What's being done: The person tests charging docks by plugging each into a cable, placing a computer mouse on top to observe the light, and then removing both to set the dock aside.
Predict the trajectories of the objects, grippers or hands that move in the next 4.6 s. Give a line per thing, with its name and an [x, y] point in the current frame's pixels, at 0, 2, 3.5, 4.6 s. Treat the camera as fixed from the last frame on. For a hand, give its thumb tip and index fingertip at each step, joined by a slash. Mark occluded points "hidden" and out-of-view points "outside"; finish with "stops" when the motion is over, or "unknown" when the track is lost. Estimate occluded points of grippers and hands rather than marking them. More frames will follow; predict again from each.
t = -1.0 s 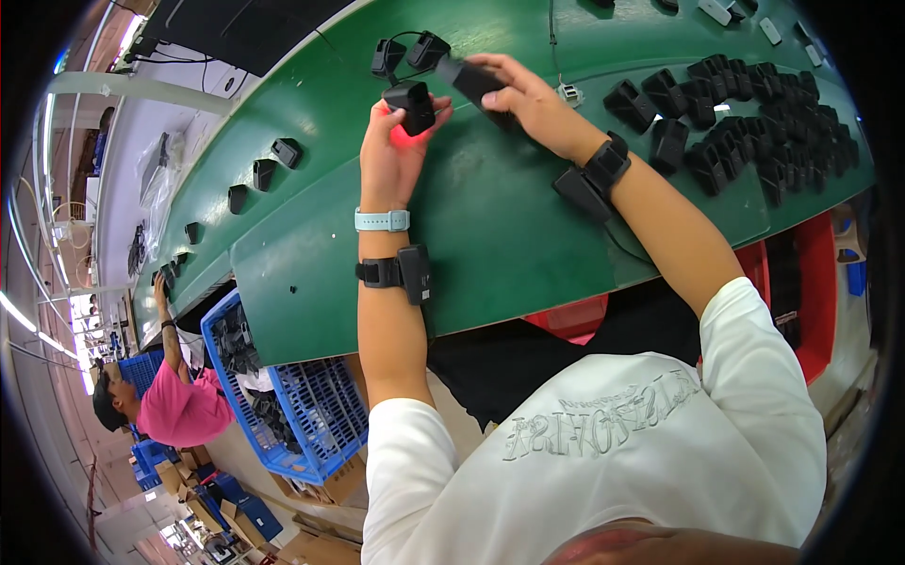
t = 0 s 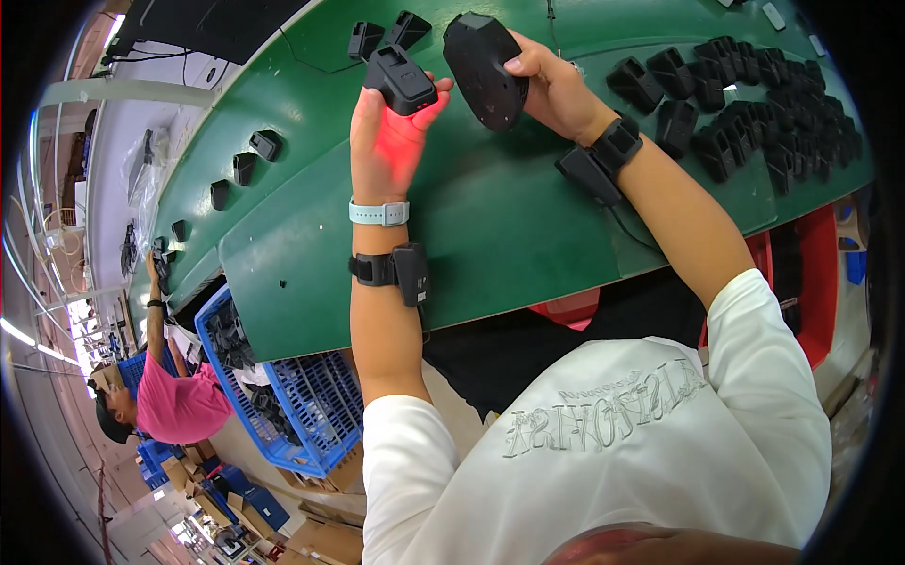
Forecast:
black computer mouse: [485, 68] [485, 189] stops
black charging dock: [365, 40] [365, 40] [335, 58] hidden
black charging cable: hidden [435, 103] [449, 122] hidden
left hand: [366, 88]/[397, 65] [423, 106]/[403, 66] [346, 64]/[321, 56] [445, 131]/[438, 122]
right hand: [508, 58]/[464, 42] [442, 126]/[437, 113] [459, 126]/[461, 124] [464, 240]/[412, 192]

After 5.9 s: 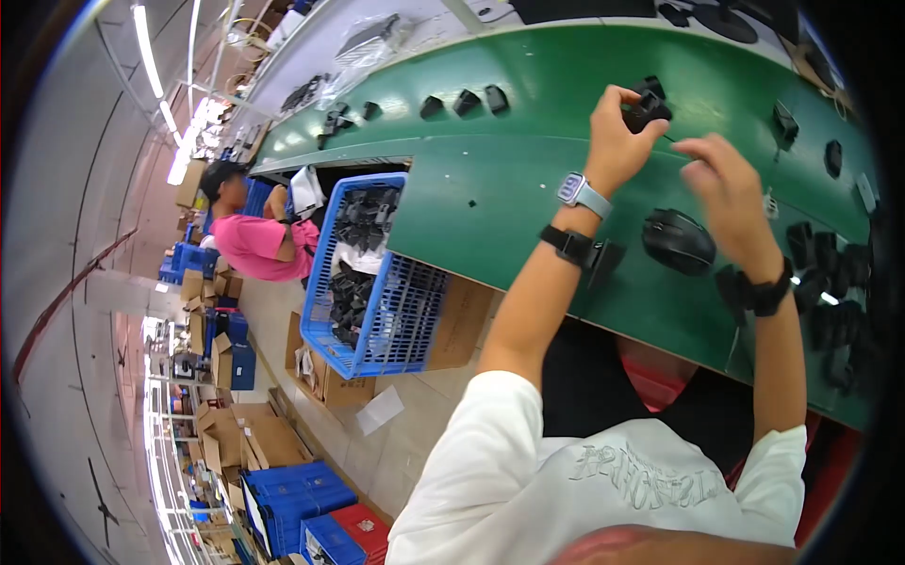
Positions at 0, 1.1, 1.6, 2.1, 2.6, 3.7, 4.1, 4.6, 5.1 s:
black computer mouse: [677, 240] [677, 240] [677, 240] [708, 168] [721, 160] [703, 171] [687, 212] [681, 242] [681, 242]
black charging dock: [645, 113] [683, 173] [669, 158] [659, 137] [691, 163] [664, 182] [654, 135] [672, 161] [676, 171]
black charging cable: [670, 140] [720, 156] [695, 147] [651, 102] [686, 126] [651, 138] [676, 146] [706, 159] [708, 176]
left hand: [660, 130]/[645, 108] [689, 195]/[696, 163] [680, 175]/[677, 142] [651, 125]/[663, 114] [695, 178]/[685, 139] [691, 197]/[691, 168] [662, 130]/[664, 114] [689, 174]/[679, 156] [691, 186]/[685, 166]
right hand: [690, 182]/[680, 155] [710, 178]/[714, 191] [713, 171]/[719, 155] [711, 194]/[709, 144] [729, 168]/[728, 136] [692, 204]/[719, 141] [705, 235]/[694, 183] [711, 188]/[714, 162] [707, 184]/[708, 173]

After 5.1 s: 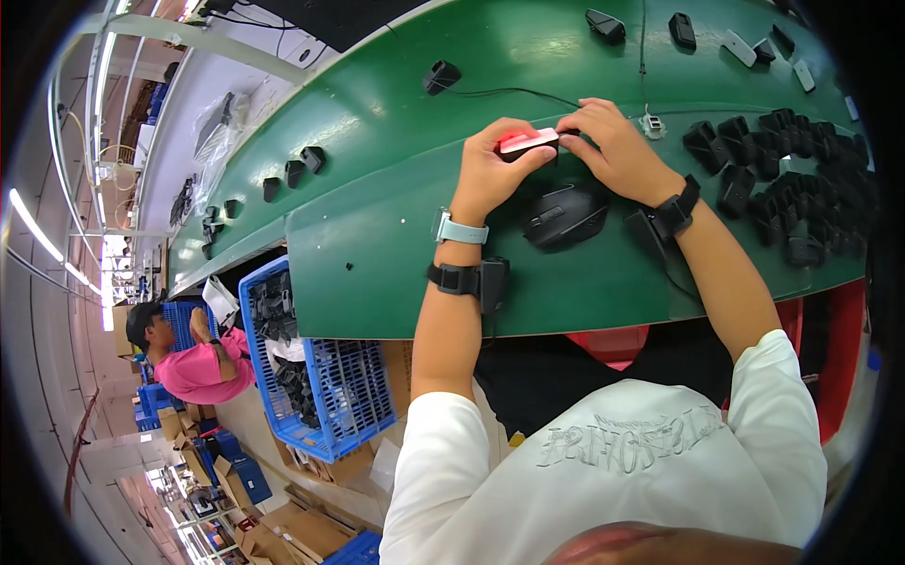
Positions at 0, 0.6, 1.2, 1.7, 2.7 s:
black charging dock: [527, 144] [526, 145] [523, 144] [527, 144] [347, 141]
left hand: [550, 153]/[535, 135] [551, 155]/[536, 137] [547, 154]/[533, 137] [545, 167]/[538, 130] [425, 96]/[394, 78]

